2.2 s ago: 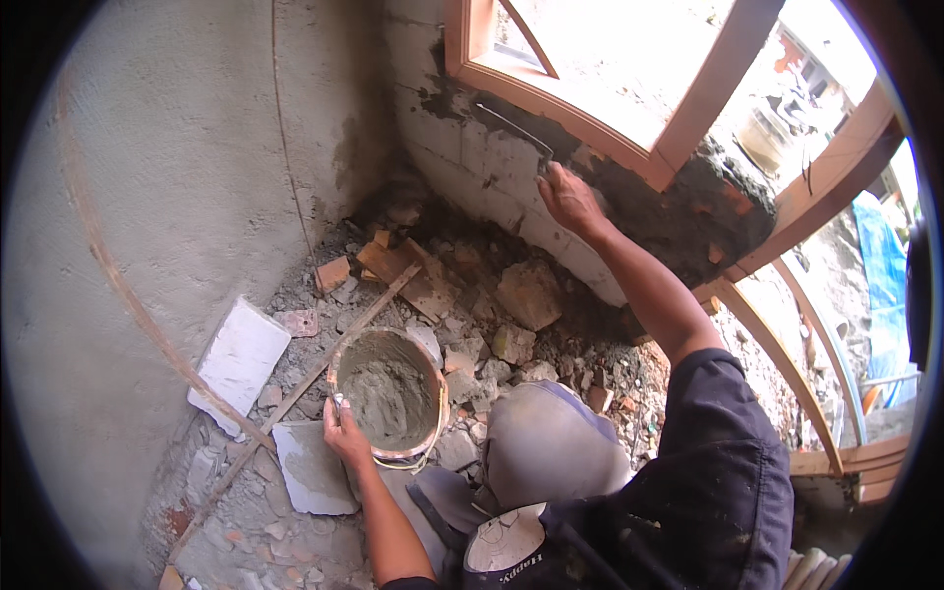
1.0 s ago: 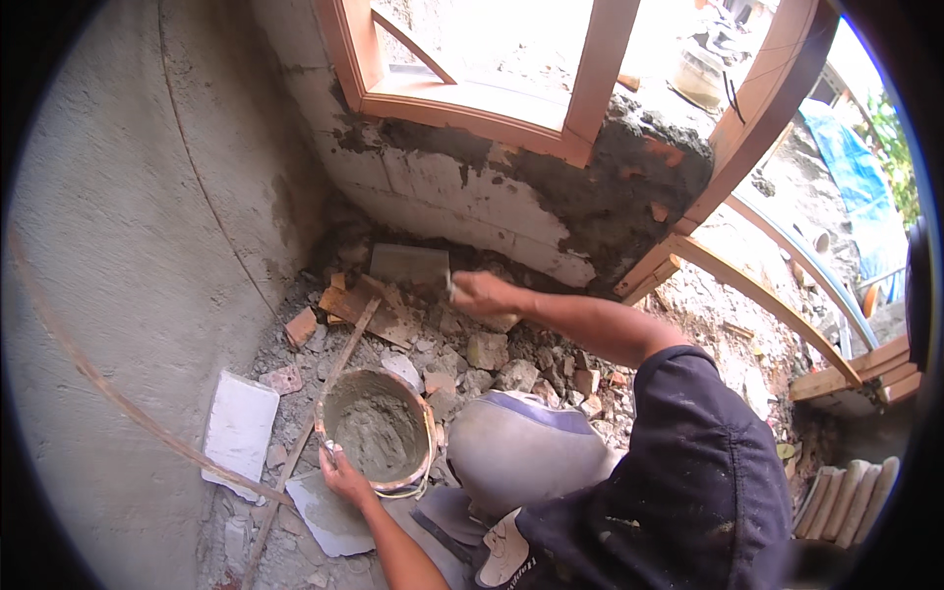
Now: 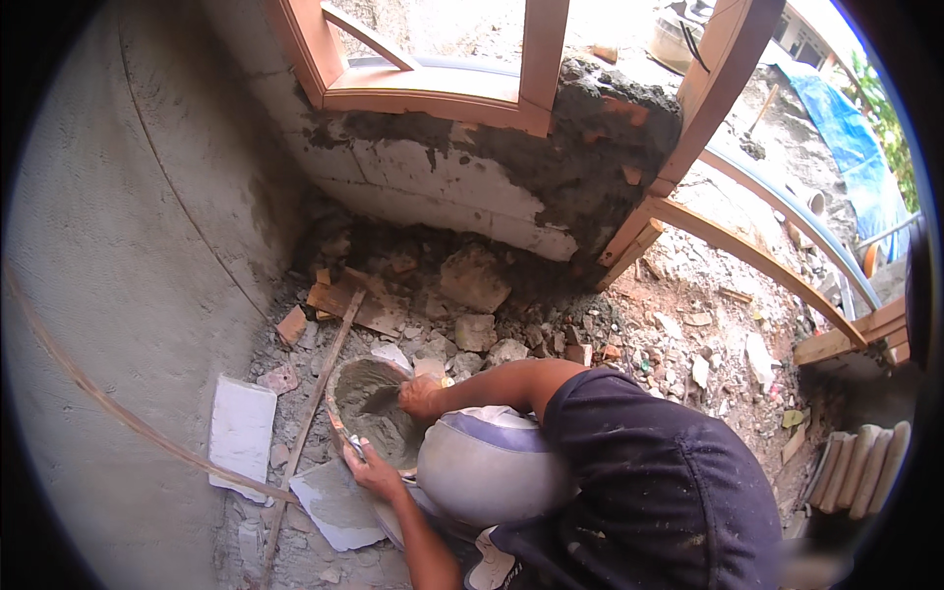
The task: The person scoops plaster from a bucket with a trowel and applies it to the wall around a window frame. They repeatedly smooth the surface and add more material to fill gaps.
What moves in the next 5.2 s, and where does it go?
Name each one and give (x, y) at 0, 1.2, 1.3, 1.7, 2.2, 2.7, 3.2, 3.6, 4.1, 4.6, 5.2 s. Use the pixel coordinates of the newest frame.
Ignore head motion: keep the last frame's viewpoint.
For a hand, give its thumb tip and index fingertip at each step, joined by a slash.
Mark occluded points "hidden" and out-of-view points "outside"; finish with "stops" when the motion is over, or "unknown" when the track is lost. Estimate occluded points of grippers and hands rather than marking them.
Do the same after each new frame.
metal trowel with wooden handle: (386, 397) (587, 186) (606, 159) (595, 174) (487, 326) (394, 398) (397, 418) (463, 367) (579, 287) (582, 200) (440, 378)
left hand: (362, 441)/(347, 442) (343, 446)/(331, 446) (343, 448)/(331, 447) (342, 448)/(329, 446) (341, 443)/(332, 439) (372, 446)/(353, 445) (355, 443)/(343, 444) (346, 444)/(336, 444) (345, 444)/(334, 443) (344, 444)/(333, 445) (357, 441)/(342, 439)
right hand: (410, 411)/(410, 405) (586, 225)/(595, 227) (594, 210)/(602, 209) (590, 219)/(598, 217) (521, 355)/(527, 347) (422, 408)/(421, 401) (439, 421)/(433, 418) (512, 371)/(510, 362) (608, 318)/(612, 326) (601, 220)/(612, 213) (487, 391)/(483, 381)

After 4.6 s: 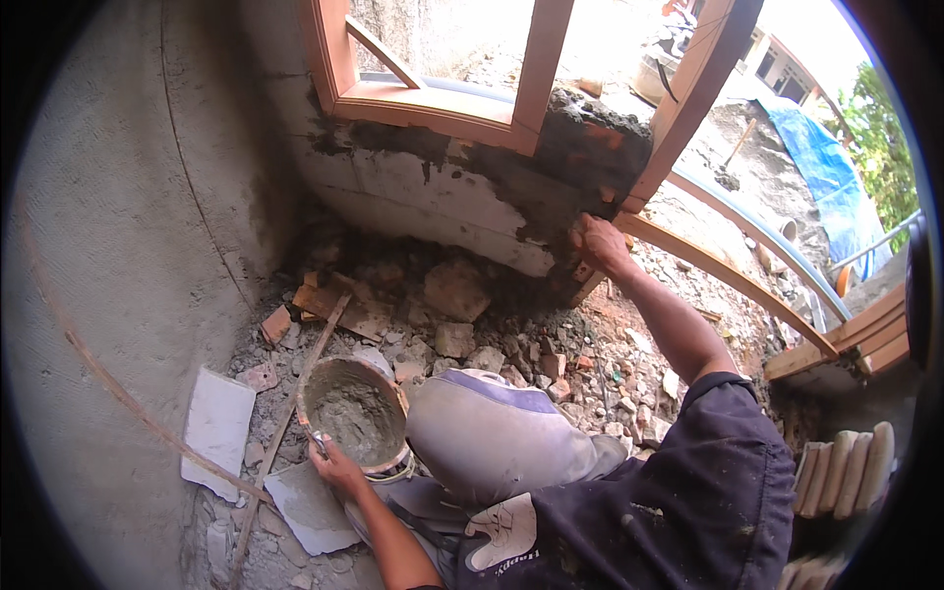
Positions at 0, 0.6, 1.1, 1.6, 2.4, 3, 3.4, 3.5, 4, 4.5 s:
metal trowel with wooden handle: (561, 215) (422, 376) (386, 354) (515, 320) (412, 368) (363, 425) (356, 429) (369, 434) (372, 436) (357, 379)
right hand: (577, 233)/(587, 228) (466, 390)/(462, 382) (428, 378)/(428, 370) (513, 352)/(514, 350) (455, 372)/(455, 359) (388, 411)/(390, 410) (387, 433)/(393, 428) (385, 431)/(390, 423) (397, 434)/(399, 429) (395, 385)/(398, 376)

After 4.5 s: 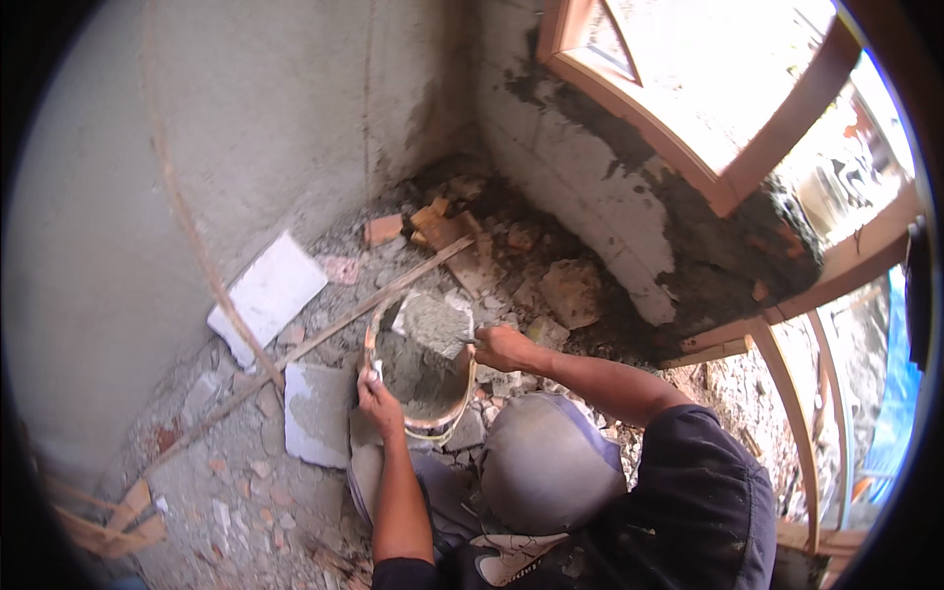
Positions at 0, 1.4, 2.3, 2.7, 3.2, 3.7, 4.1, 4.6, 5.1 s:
metal trowel with wooden handle: (443, 327) (443, 386) (349, 366) (470, 306) (435, 335) (468, 348) (461, 369) (467, 327) (490, 76)
plaster bucket: (419, 363) (425, 363) (422, 374) (420, 359) (430, 355) (456, 343) (447, 350) (430, 350) (425, 351)
left hand: (371, 373)/(367, 366) (411, 377)/(389, 371) (381, 381)/(368, 379) (387, 371)/(367, 370) (396, 377)/(382, 355) (448, 355)/(433, 332) (414, 368)/(404, 346) (391, 374)/(377, 353) (389, 374)/(372, 358)
right hand: (477, 353)/(483, 346) (464, 391)/(467, 385) (426, 356)/(423, 345) (491, 321)/(497, 325) (478, 359)/(478, 349) (496, 369)/(498, 362) (493, 399)/(489, 390) (517, 342)/(510, 336) (528, 106)/(532, 113)

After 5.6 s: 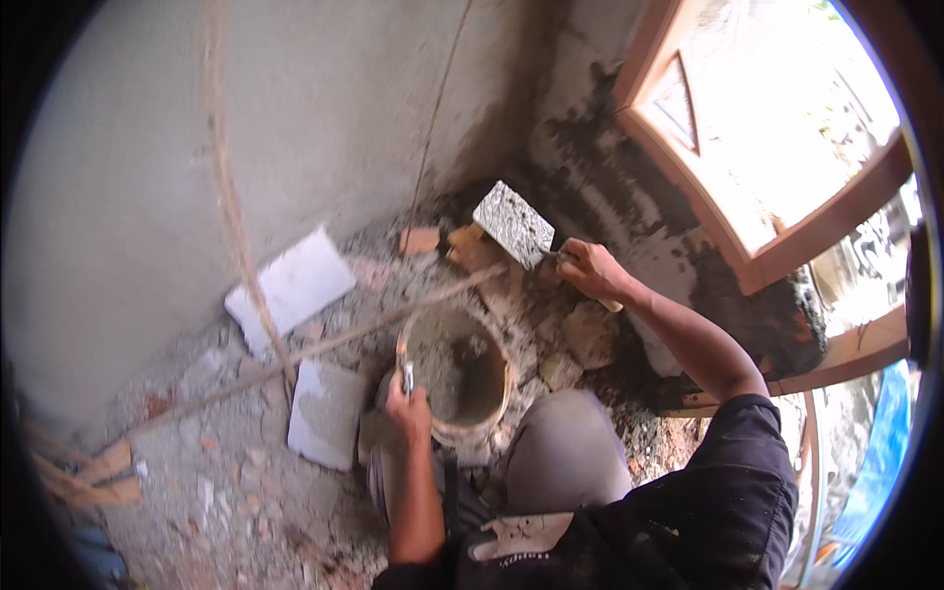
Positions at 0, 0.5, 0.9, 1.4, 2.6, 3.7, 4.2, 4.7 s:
metal trowel with wooden handle: (521, 230) (455, 371) (464, 381) (598, 121) (607, 99) (451, 378) (487, 354) (594, 115)
left hand: (417, 388)/(401, 368) (429, 397)/(413, 378) (422, 397)/(406, 376) (407, 393)/(390, 375) (408, 392)/(392, 375) (435, 395)/(414, 378) (414, 390)/(398, 371) (414, 389)/(396, 372)
right hand: (564, 269)/(570, 261) (479, 389)/(480, 384) (502, 397)/(506, 392) (610, 164)/(606, 173) (634, 114)/(638, 115) (475, 406)/(477, 400) (530, 380)/(526, 366) (609, 147)/(607, 155)

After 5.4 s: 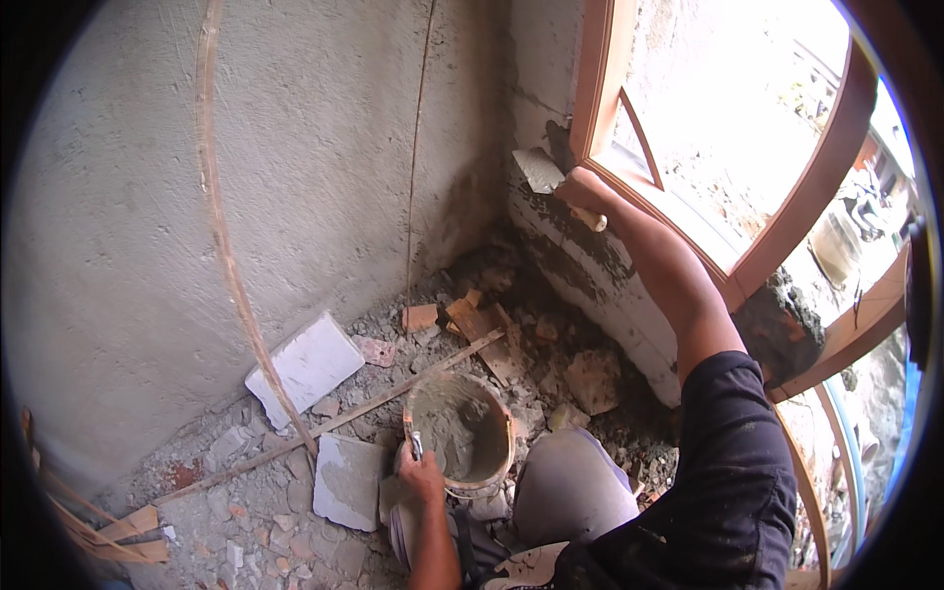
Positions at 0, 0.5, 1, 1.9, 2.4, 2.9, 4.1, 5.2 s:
metal trowel with wooden handle: (543, 174) (554, 154) (508, 188) (513, 316) (608, 253) (613, 241) (493, 423) (456, 440)
left hand: (427, 455)/(411, 441) (424, 454)/(407, 440) (424, 451)/(407, 437) (423, 453)/(405, 439) (421, 455)/(404, 442) (424, 456)/(408, 443) (472, 476)/(450, 461) (421, 461)/(403, 452)
right hand: (557, 196)/(567, 197) (572, 180)/(579, 183) (554, 221)/(558, 222) (544, 362)/(548, 353) (606, 300)/(617, 289) (617, 285)/(621, 283) (518, 438)/(522, 435) (520, 451)/(511, 442)

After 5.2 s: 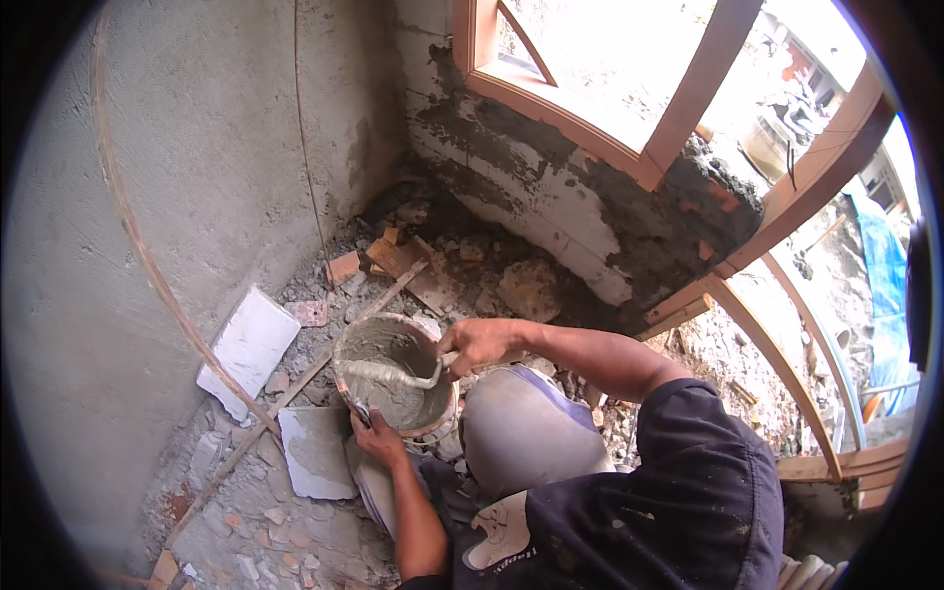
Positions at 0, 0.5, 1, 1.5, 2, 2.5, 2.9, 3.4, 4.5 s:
metal trowel with wooden handle: (395, 375) (480, 335) (457, 357) (453, 367) (419, 366) (555, 299) (456, 372) (433, 385) (523, 336)
plaster bucket: (394, 376) (418, 374) (435, 357) (430, 373) (404, 376) (390, 380) (434, 364) (425, 371) (408, 376)
left hand: (372, 408)/(353, 404) (392, 406)/(373, 392) (440, 384)/(420, 368) (399, 399)/(386, 379) (371, 407)/(357, 388) (363, 418)/(352, 405) (431, 401)/(412, 383) (409, 399)/(392, 381) (385, 410)/(367, 393)
right hand: (463, 371)/(452, 365) (510, 367)/(514, 358) (477, 359)/(476, 352) (499, 391)/(498, 389) (472, 381)/(467, 374) (551, 331)/(553, 339) (492, 381)/(493, 372) (483, 404)/(484, 397) (544, 381)/(544, 377)

